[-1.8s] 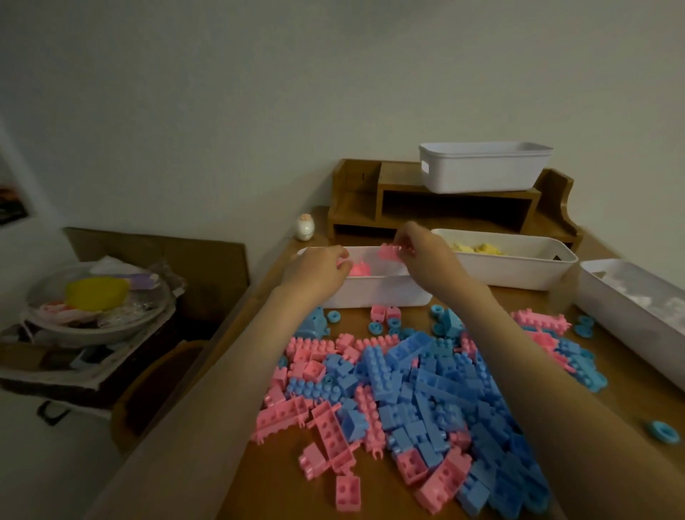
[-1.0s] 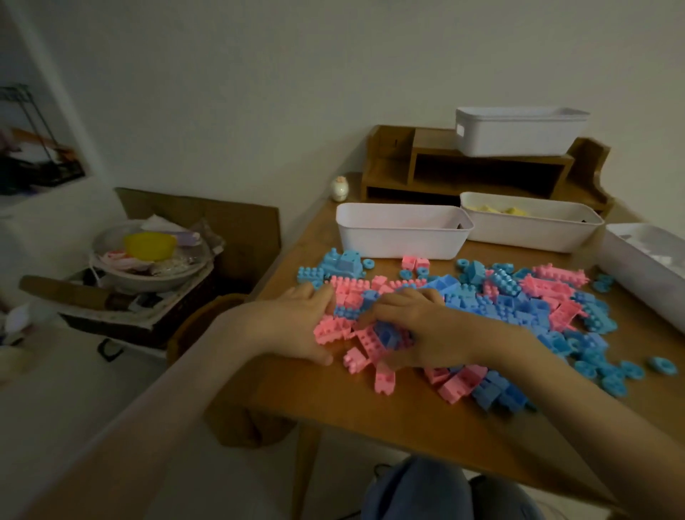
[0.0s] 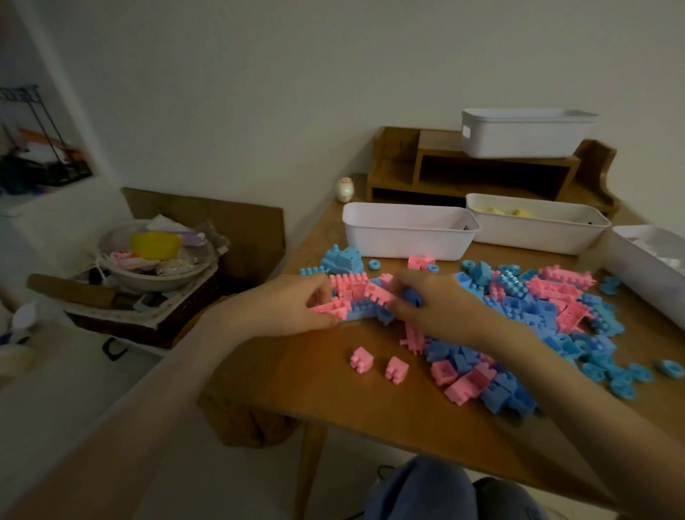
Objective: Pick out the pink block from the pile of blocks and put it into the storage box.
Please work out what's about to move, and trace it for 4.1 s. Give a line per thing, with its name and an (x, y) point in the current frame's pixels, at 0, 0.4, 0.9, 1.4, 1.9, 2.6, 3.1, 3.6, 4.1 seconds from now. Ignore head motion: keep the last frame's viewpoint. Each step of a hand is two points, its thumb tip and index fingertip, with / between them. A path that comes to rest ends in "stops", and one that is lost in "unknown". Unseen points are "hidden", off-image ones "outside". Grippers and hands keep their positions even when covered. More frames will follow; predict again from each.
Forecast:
long pink block: (333, 308) (359, 231) (394, 217) hidden hidden hidden hidden hidden hidden
long pink block: (379, 294) (407, 246) hidden hidden hidden hidden hidden hidden hidden
long pink studded block: (415, 280) (415, 280) (415, 280) (415, 280) (415, 280) (410, 285) (410, 266) (434, 217) hidden
small pink block: (360, 293) (360, 293) (360, 293) (360, 293) (360, 293) (355, 296) (349, 286) (362, 251) hidden
left hand: (346, 316)/(333, 308) (369, 240)/(357, 232) (399, 217)/(387, 220) (352, 228)/(365, 220) (346, 309)/(343, 296) (349, 284)/(365, 280) (361, 293)/(350, 293) (375, 251)/(364, 259) (393, 217)/(393, 218)
right hand: (385, 297)/(388, 296) (413, 247)/(416, 247) (427, 214)/(423, 208) (422, 263)/(401, 256) (425, 279)/(400, 277) (413, 280)/(407, 275) (409, 267)/(401, 244) (428, 215)/(431, 197) (417, 235)/(409, 227)

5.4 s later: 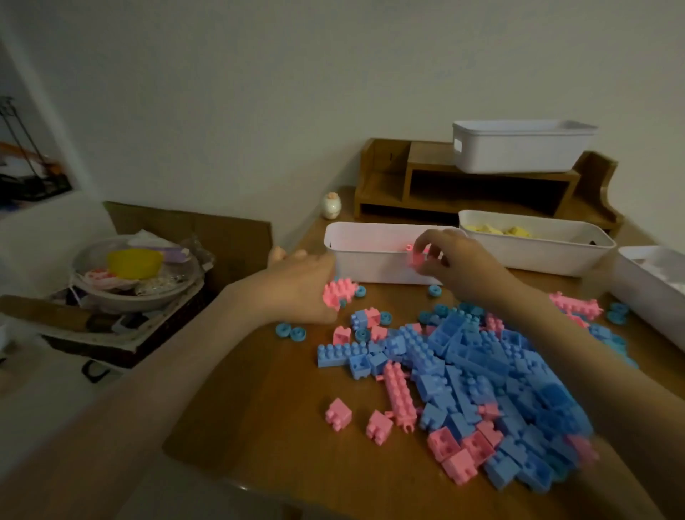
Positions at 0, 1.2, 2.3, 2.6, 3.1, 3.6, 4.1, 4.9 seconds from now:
bunch of small pink blocks: (372, 319) (379, 318) (376, 299) (374, 296) (369, 297) (376, 339) (366, 319) (399, 244)
left hand: (340, 303)/(332, 279) (386, 329)/(366, 328) (386, 299)/(388, 280) (383, 292)/(388, 278) (371, 290)/(376, 297) (419, 358)/(375, 340) (398, 310)/(369, 319) (399, 232)/(395, 234)
right hand: (412, 259)/(410, 250) (408, 329)/(409, 323) (409, 323)/(388, 313) (407, 324)/(379, 307) (406, 325)/(379, 308) (408, 322)/(402, 326) (421, 329)/(391, 314) (408, 234)/(408, 227)

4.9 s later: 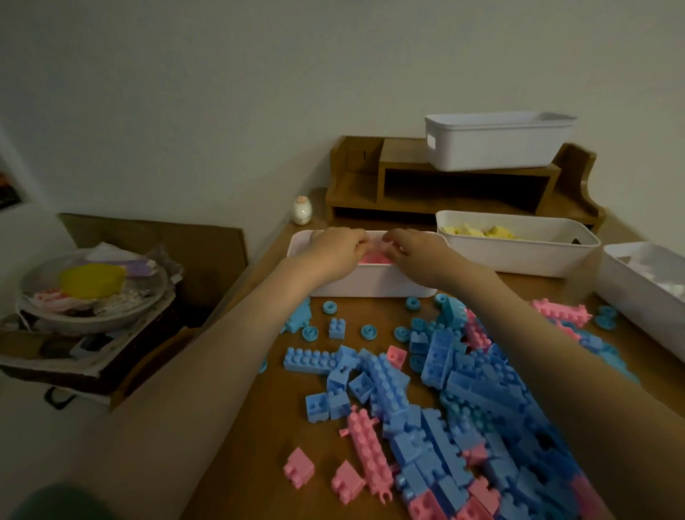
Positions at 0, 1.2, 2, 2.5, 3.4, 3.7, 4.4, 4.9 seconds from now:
long pink block with axle pegs: (369, 451) (369, 451) (348, 473) (349, 460) (332, 416) (332, 425) (326, 397) (345, 365)
small pink square block: (299, 467) (299, 467) hidden hidden hidden hidden (303, 410) (318, 387)
bunch of small pink blocks: (430, 507) hidden (443, 481) (424, 453) (396, 413) (404, 380) (421, 366) (421, 392)
left hand: (370, 239)/(367, 241) (345, 359)/(353, 351) (382, 455)/(386, 426) (380, 438)/(365, 370) (333, 382)/(347, 371) (351, 392)/(351, 379) (280, 344)/(304, 377) (311, 361)/(338, 369)
right hand: (380, 242)/(381, 233) (391, 473)/(372, 430) (432, 487)/(372, 400) (413, 434)/(418, 419) (400, 423)/(394, 408) (408, 389)/(402, 380) (417, 334)/(387, 349) (394, 353)/(393, 371)

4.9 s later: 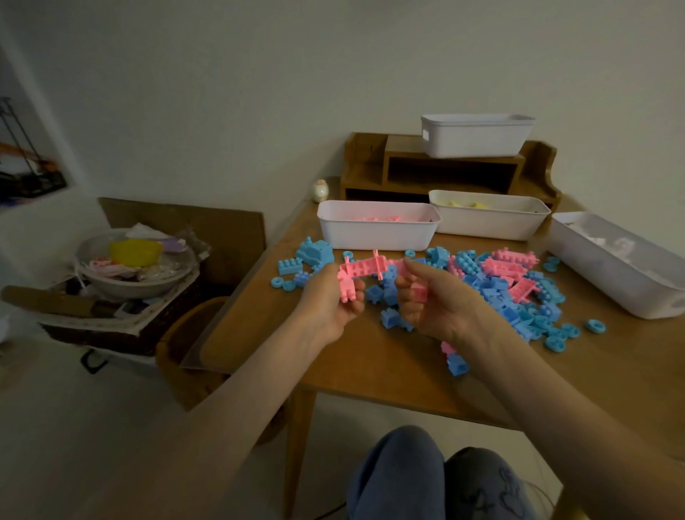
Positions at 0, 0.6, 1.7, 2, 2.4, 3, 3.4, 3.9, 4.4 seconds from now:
long pink block with axle pegs: (366, 267) (359, 270) (367, 201) (380, 212) hidden hidden hidden hidden hidden
bunch of small pink blocks: (414, 285) (392, 297) (405, 197) (400, 211) hidden hidden hidden hidden hidden
long pink studded block: (515, 257) (515, 257) (515, 257) (515, 257) (493, 247) (461, 233) (464, 241) (451, 242) (402, 215)
left hand: (343, 270)/(361, 272) (331, 266)/(350, 270) (351, 179)/(352, 192) (376, 210)/(375, 203) (388, 257)/(412, 256) (404, 251)/(405, 253) (403, 250)/(401, 260) (400, 255)/(400, 263) (369, 205)/(367, 207)
right hand: (397, 261)/(397, 270) (380, 275)/(366, 284) (396, 197)/(401, 193) (385, 213)/(403, 192) (448, 240)/(450, 235) (462, 236)/(472, 237) (463, 247)/(464, 231) (453, 250)/(453, 236) (407, 210)/(408, 208)

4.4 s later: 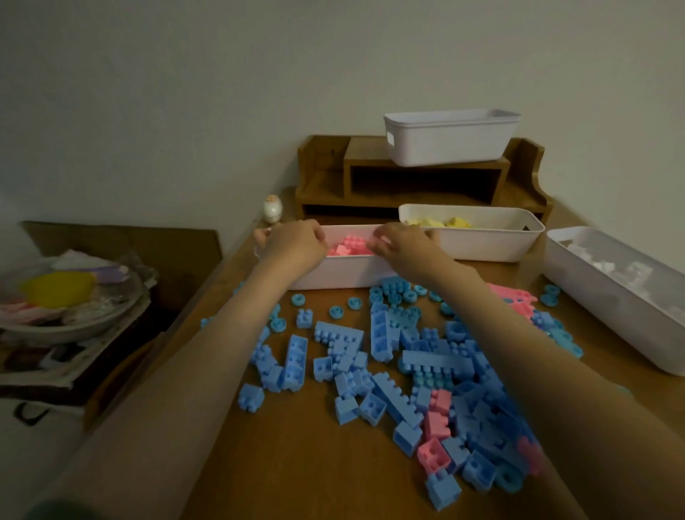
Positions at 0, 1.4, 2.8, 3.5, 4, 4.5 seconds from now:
bunch of pink square blocks: (435, 442) (435, 442) (397, 436) (405, 428) (404, 417) (395, 392)
pink square block: (530, 455) hidden (491, 416) (422, 382) (433, 378) (444, 373)
left hand: (322, 233)/(322, 234) (387, 371)/(408, 365) (403, 416)/(412, 384) (404, 376)/(388, 376) (416, 393)/(408, 373) (395, 363)/(401, 341)
right hand: (370, 238)/(372, 233) (494, 396)/(462, 354) (479, 426)/(471, 379) (425, 376)/(408, 364) (423, 377)/(403, 363) (425, 378)/(414, 366)

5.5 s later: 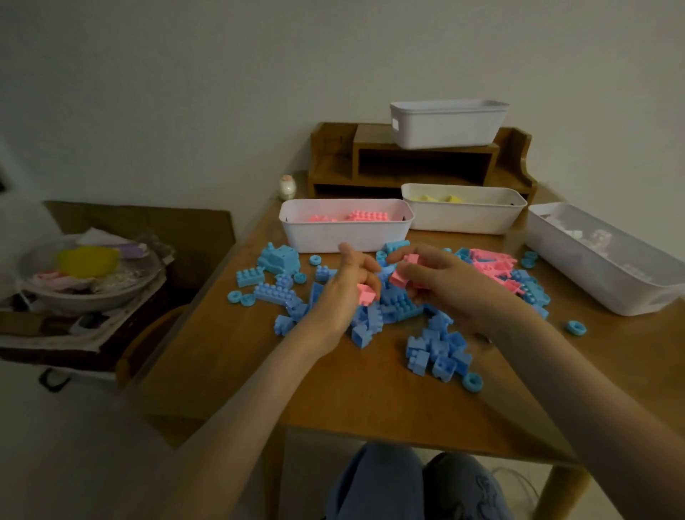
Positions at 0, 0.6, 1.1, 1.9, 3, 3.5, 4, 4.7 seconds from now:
bunch of pink square blocks: (365, 294) (342, 218) hidden hidden hidden hidden hidden hidden
pink square block: (405, 272) (363, 209) hidden hidden hidden hidden hidden hidden
long pink block: (492, 267) (492, 267) (482, 270) (467, 274) (450, 284) (447, 269) (439, 255) (444, 247)
long pink hollow block: (509, 296) (509, 296) (509, 296) (509, 296) (517, 304) (503, 301) (506, 283) (480, 255)
left hand: (349, 238)/(384, 271) (345, 207)/(340, 211) (371, 236)/(366, 197) (463, 271)/(454, 257) (446, 279)/(452, 252) (444, 265)/(448, 253) (444, 255)/(449, 245) (477, 243)/(455, 237)
right hand: (397, 265)/(384, 260) (352, 209)/(353, 195) (413, 252)/(383, 198) (476, 274)/(470, 261) (494, 287)/(491, 285) (484, 292)/(489, 285) (487, 278)/(491, 270) (490, 238)/(477, 223)

